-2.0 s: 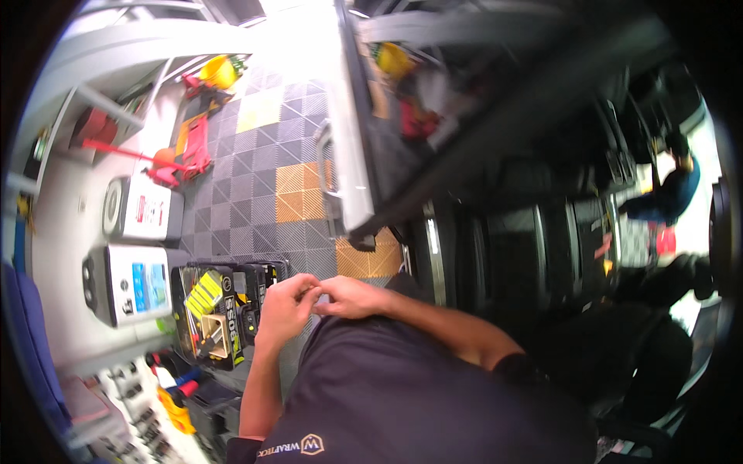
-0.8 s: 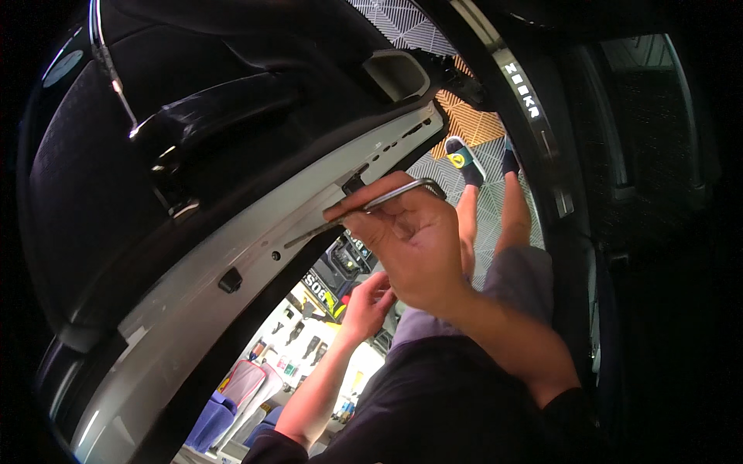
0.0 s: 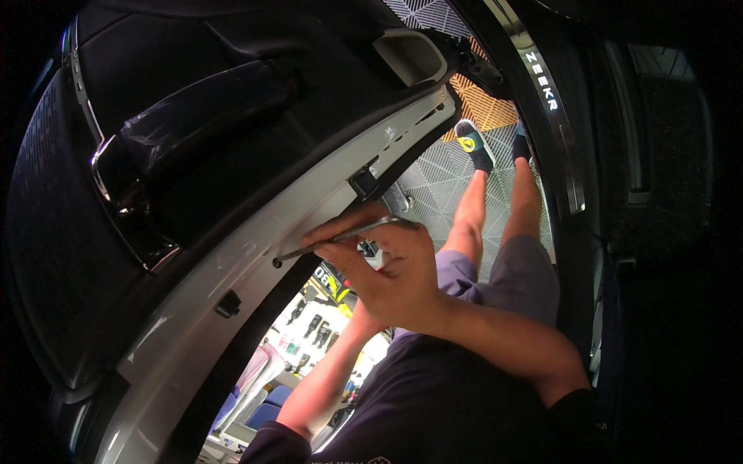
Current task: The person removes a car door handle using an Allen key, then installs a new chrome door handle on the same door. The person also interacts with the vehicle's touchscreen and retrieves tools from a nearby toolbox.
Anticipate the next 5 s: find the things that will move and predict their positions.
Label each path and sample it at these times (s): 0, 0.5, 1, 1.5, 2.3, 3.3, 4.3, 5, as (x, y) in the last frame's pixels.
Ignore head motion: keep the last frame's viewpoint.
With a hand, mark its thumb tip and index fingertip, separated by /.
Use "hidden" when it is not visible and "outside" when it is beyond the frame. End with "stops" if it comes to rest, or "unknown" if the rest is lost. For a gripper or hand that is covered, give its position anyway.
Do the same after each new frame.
L-shaped metal Allen key: (348, 234) (361, 219) (351, 216) (355, 202) (358, 192) (339, 246) (328, 253) (348, 250)
left hand: (412, 292)/(408, 262) (280, 256)/(305, 233) (297, 234)/(307, 213) (293, 220)/(303, 204) (311, 212)/(313, 193) (288, 264)/(306, 231) (291, 268)/(294, 247) (284, 267)/(294, 248)
right hand: (324, 253)/(321, 244) (336, 241)/(322, 238) (397, 215)/(382, 221) (415, 223)/(412, 198) (350, 232)/(361, 205) (378, 248)/(391, 226) (372, 278)/(377, 257) (356, 291)/(362, 224)

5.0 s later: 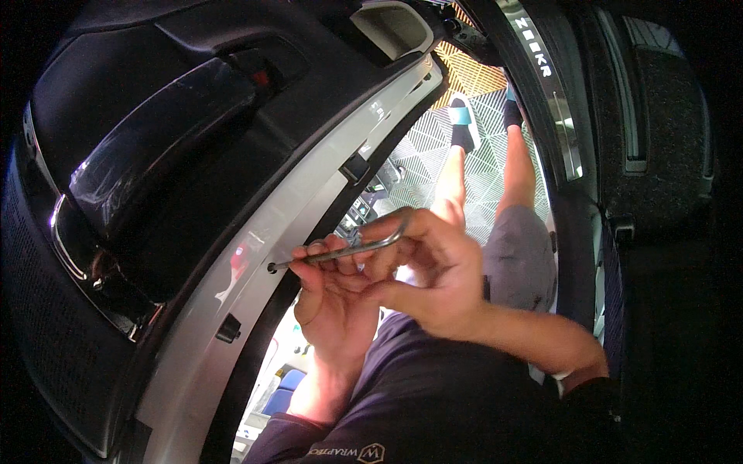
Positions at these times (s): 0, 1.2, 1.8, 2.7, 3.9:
L-shaped metal Allen key: (348, 251) (332, 251) (320, 209) (372, 213) hidden
left hand: (282, 273)/(291, 254) (257, 274)/(272, 235) (215, 252)/(230, 218) (207, 230)/(237, 208) (233, 195)/(227, 205)
right hand: (362, 293)/(361, 223) (311, 266)/(321, 245) (341, 190)/(317, 191) (375, 208)/(345, 215) (424, 201)/(387, 200)

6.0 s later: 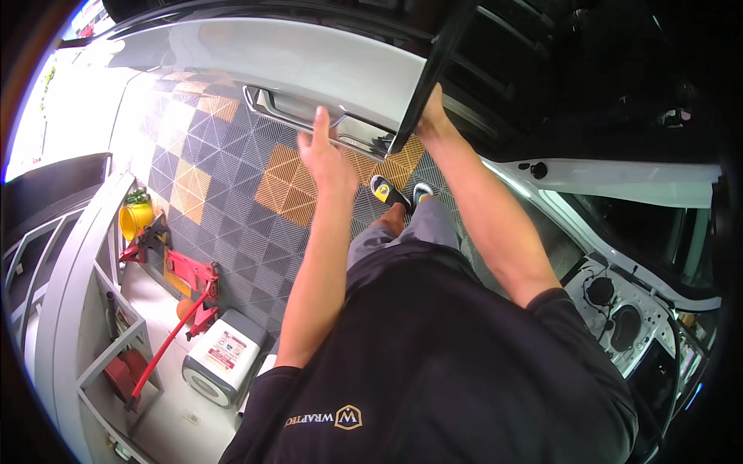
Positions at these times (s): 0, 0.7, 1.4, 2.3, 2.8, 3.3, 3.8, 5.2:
L-shaped metal Allen key: hidden hidden hidden hidden (437, 136) (395, 133) (394, 135) (368, 187)
chrome car door handle: (316, 122) (319, 115) (321, 112) (318, 122) (318, 120) (325, 122) (328, 121) (317, 171)
left hand: (318, 119)/(312, 119) (334, 143)/(328, 127) (343, 141)/(340, 119) (328, 145)/(325, 126) (330, 146)/(327, 128) (327, 147)/(324, 124) (330, 143)/(326, 120) (333, 110)/(340, 77)
right hand: (405, 65)/(399, 61) (412, 50)/(402, 56) (405, 54)/(399, 51) (409, 53)/(397, 57) (433, 126)/(426, 134) (361, 141)/(374, 136) (371, 135)/(375, 133) (343, 190)/(353, 197)

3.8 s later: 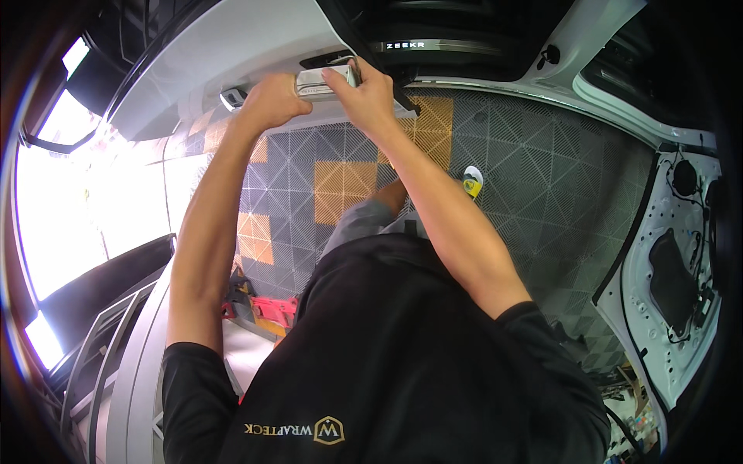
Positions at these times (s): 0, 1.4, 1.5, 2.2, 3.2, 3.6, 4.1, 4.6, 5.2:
L-shaped metal Allen key: (352, 63) (353, 121) (355, 110) (312, 182) hidden hidden hidden hidden hidden
chrome car door handle: (290, 86) (292, 127) (290, 125) (272, 163) (318, 122) (319, 109) (329, 102) (332, 106) (324, 104)
left hand: (307, 106)/(299, 92) (246, 52)/(237, 29) (196, 92)/(176, 81) (261, 102)/(249, 100) (271, 101)/(275, 102) (275, 89)/(276, 91) (281, 83)/(281, 83) (277, 88)/(275, 88) (274, 90)/(272, 85)
right hand: (325, 71)/(337, 73) (325, 133)/(346, 140) (325, 133)/(346, 139) (292, 200)/(313, 193) (379, 153)/(383, 126) (386, 127)/(382, 97) (391, 113)/(389, 84) (394, 121)/(403, 106) (389, 118)/(394, 98)

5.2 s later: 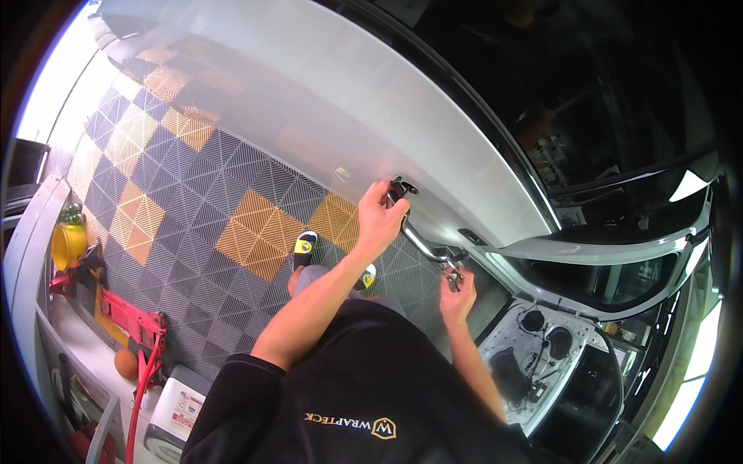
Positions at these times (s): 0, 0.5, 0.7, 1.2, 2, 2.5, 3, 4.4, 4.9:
L-shaped metal Allen key: hidden (455, 272) (441, 273) (455, 308) hidden hidden hidden (425, 367) (406, 371)
chrome car door handle: (421, 244) (412, 242) (398, 236) (373, 226) hidden hidden hidden (367, 208) (367, 208)
small black plastic handle insert: hidden hidden hidden (406, 232) (406, 232) (424, 241) (447, 252) (411, 398) (405, 424)
left hand: (400, 201)/(399, 193) (380, 202)/(391, 189) (371, 197)/(381, 186) (335, 183)/(337, 165) (338, 268)/(329, 263) (379, 283)/(372, 282) (315, 254)/(299, 240) (403, 398)/(394, 390) (402, 421)/(390, 417)
right hand: (445, 276)/(458, 269) (442, 280)/(456, 271) (427, 285)/(439, 271) (454, 312)/(458, 302) (424, 251)/(423, 253) (394, 240)/(396, 239) (443, 254)/(444, 251) (427, 372)/(418, 372) (416, 373)/(410, 372)

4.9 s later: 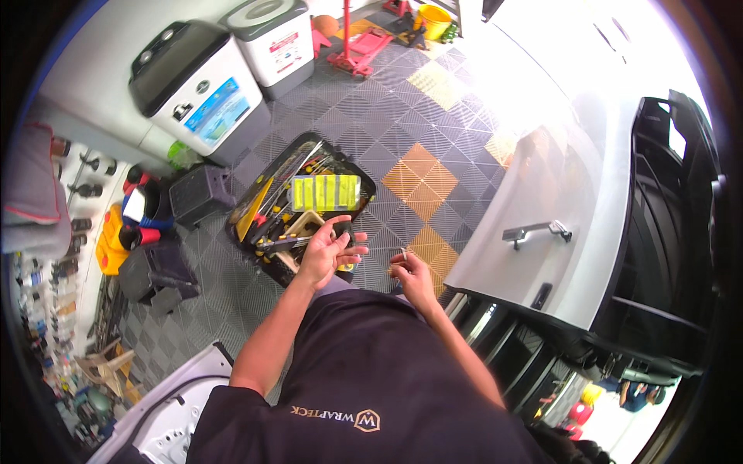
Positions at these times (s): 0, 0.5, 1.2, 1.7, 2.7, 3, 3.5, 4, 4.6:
L-shaped metal Allen key: (404, 255) (429, 275) (468, 305) (511, 345) (514, 350) (514, 344) (494, 349) (503, 344) (518, 303)
chrome car door handle: (535, 231) (535, 231) (535, 231) (535, 231) (535, 231) (535, 231) (535, 231) (530, 240) (551, 262)
small black plastic handle insert: (342, 232) (414, 241) (489, 297) (519, 338) (523, 341) (522, 334) (510, 333) (509, 334) (525, 289)
left hand: (343, 232)/(350, 219) (405, 220)/(423, 227) (486, 276)/(492, 284) (517, 327)/(518, 320) (506, 307)/(504, 305) (522, 280)/(521, 279) (514, 233)/(518, 215) (512, 237)/(505, 242) (532, 257)/(525, 268)
right hand: (396, 269)/(393, 263) (421, 280)/(418, 275) (462, 310)/(460, 305) (510, 342)/(505, 337) (517, 341)/(517, 334) (515, 336)/(517, 328) (502, 335)/(504, 330) (499, 335)/(504, 329) (513, 285)/(519, 289)

